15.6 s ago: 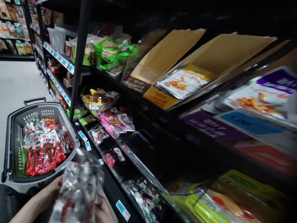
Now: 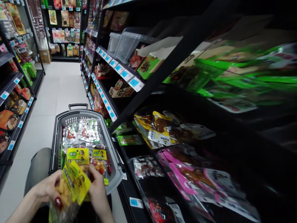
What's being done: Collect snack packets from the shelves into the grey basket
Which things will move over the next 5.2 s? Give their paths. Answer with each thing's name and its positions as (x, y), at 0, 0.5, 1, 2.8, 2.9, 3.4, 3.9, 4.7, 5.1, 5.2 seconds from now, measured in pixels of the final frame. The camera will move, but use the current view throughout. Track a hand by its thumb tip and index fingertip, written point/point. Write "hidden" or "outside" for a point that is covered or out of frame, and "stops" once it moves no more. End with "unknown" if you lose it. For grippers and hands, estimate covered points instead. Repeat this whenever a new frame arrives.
yellow snack packet: (79, 164) (120, 186) (101, 167) hidden hidden hidden hidden hidden hidden hidden
yellow snack packet: (67, 195) (52, 190) (41, 186) (60, 168) (64, 167) (79, 167) (94, 165) (73, 162) (65, 163) hidden
yellow snack packet: hidden hidden hidden hidden hidden hidden (67, 168) (39, 159) (47, 164) (50, 165)
right hand: (79, 171)/(78, 167) (111, 176)/(107, 181) (110, 165)/(107, 166) (73, 162)/(69, 166) (76, 162)/(73, 164) (84, 166)/(85, 171) (101, 166)/(101, 165) (76, 165)/(74, 166) (69, 167)/(66, 170) (67, 164)/(66, 165)

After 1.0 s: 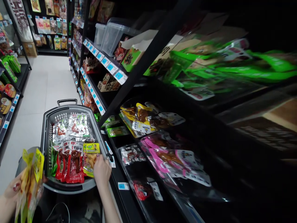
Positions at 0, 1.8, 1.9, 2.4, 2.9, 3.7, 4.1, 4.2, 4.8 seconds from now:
yellow snack packet: (31, 186) (49, 165) (54, 163) (68, 162) (83, 158) (65, 158) (57, 160) hidden hidden
yellow snack packet: hidden hidden hidden hidden (56, 164) (26, 160) (35, 163) (39, 163) (63, 161)
left hand: (23, 183)/(34, 158) (49, 160)/(49, 155) (56, 158)/(55, 152) (66, 159)/(68, 152) (55, 155)/(54, 148) (25, 153)/(23, 148) (33, 155)/(31, 153) (37, 155)/(36, 153) (55, 160)/(55, 147)
right hand: (100, 156)/(97, 158) (63, 158)/(60, 162) (66, 158)/(63, 159) (73, 160)/(75, 165) (89, 158)/(90, 158) (67, 160)/(65, 161) (60, 163)/(58, 166) (58, 160)/(56, 161) (69, 159)/(74, 156)

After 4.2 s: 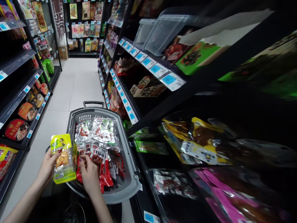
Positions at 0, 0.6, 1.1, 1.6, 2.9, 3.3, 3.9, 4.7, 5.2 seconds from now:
yellow snack packet: (63, 159) (85, 163) (128, 180) (80, 160) (77, 157) hidden hidden hidden hidden
yellow snack packet: hidden (71, 170) (68, 159) (58, 153) (60, 155) (64, 157) (76, 162) (121, 173) (81, 160)
yellow snack packet: hidden hidden hidden hidden hidden hidden hidden (64, 153) (53, 148)
left hand: (62, 150)/(60, 148) (79, 160)/(78, 147) (70, 155)/(67, 145) (61, 149)/(57, 142) (63, 152)/(59, 145) (66, 153)/(63, 144) (79, 159)/(75, 150) (65, 150)/(63, 146) (56, 147)/(52, 142)
right hand: (78, 160)/(77, 161) (92, 164)/(96, 161) (118, 168)/(110, 166) (85, 165)/(82, 161) (79, 158)/(80, 154) (76, 163)/(75, 162) (79, 164)/(84, 161) (114, 163)/(106, 164) (84, 158)/(83, 157)

